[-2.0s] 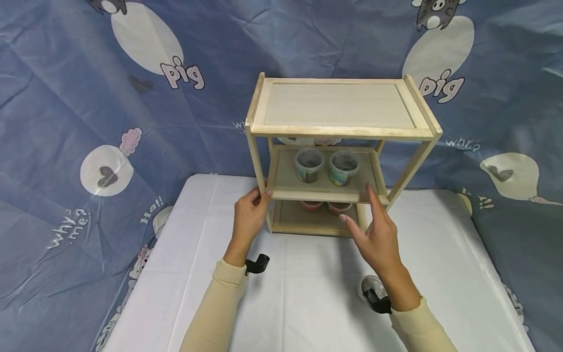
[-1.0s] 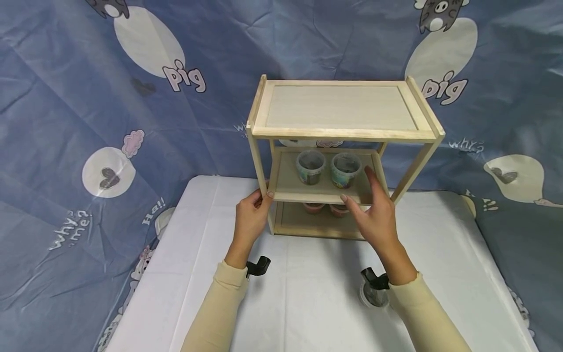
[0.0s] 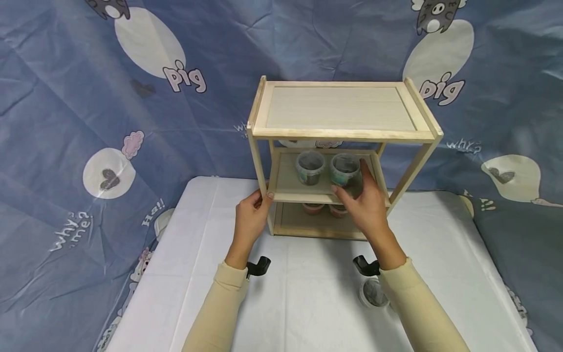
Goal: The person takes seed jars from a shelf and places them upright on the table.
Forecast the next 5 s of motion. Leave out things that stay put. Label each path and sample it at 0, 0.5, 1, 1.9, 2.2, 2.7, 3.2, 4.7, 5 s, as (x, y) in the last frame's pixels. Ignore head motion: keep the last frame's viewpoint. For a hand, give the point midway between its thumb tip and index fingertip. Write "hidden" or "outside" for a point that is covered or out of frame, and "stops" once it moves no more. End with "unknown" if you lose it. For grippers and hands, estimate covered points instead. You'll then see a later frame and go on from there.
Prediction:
clear seed jar with green label: (345, 170) (345, 170) (345, 170) (348, 172) (350, 173) (355, 176) (360, 184) (364, 244) (361, 252)
right hand: (342, 172) (341, 167) (340, 166) (342, 170) (344, 172) (348, 175) (353, 185) (357, 246) (353, 254)

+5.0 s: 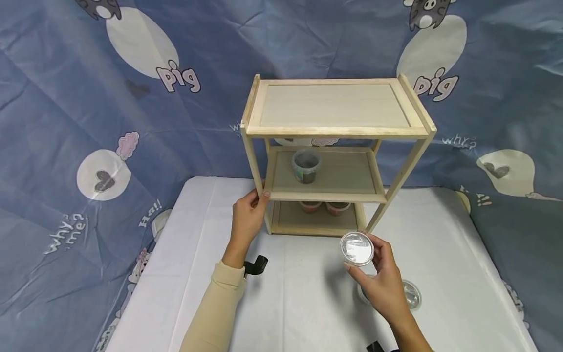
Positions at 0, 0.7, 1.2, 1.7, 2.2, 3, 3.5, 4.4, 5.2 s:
clear seed jar with green label: (357, 249) (351, 260) (346, 265) (344, 268) (342, 269) (338, 272) (333, 276) (338, 282) (340, 286)
right hand: (349, 251) (342, 259) (339, 265) (339, 268) (337, 269) (334, 273) (330, 278) (337, 285) (335, 284)

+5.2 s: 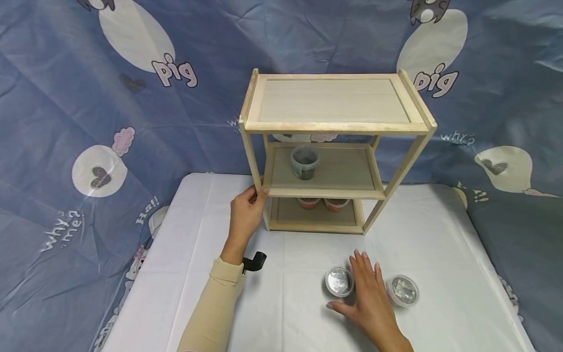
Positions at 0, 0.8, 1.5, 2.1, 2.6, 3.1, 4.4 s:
right hand: (333, 281) (344, 263) (348, 244) (349, 224) (348, 211) (341, 201) (324, 179)

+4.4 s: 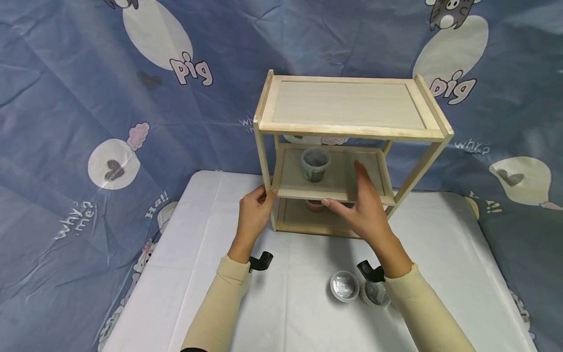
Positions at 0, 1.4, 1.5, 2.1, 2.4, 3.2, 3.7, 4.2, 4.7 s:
clear seed jar with green label: (315, 164) (315, 164) (315, 164) (316, 163) (316, 162) (322, 166) (333, 188) (332, 223) (333, 251)
right hand: (335, 181) (321, 161) (319, 161) (312, 161) (312, 161) (316, 167) (331, 190) (329, 227) (329, 254)

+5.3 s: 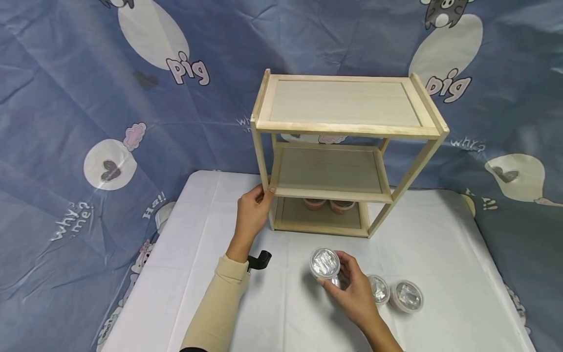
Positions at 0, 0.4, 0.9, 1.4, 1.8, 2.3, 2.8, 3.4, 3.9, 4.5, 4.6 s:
clear seed jar with green label: (325, 265) (321, 270) (315, 277) (311, 281) (310, 283) (315, 284) stops
right hand: (321, 266) (317, 268) (311, 278) (307, 282) (305, 284) (311, 285) (311, 285) (312, 283) (313, 283) (317, 276) (319, 273)

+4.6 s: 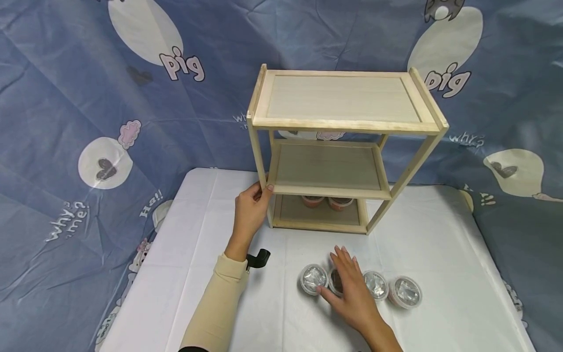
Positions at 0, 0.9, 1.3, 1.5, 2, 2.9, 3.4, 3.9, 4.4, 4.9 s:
right hand: (318, 271) (329, 257) (333, 254) (338, 245) (345, 229) (345, 209) (336, 200) stops

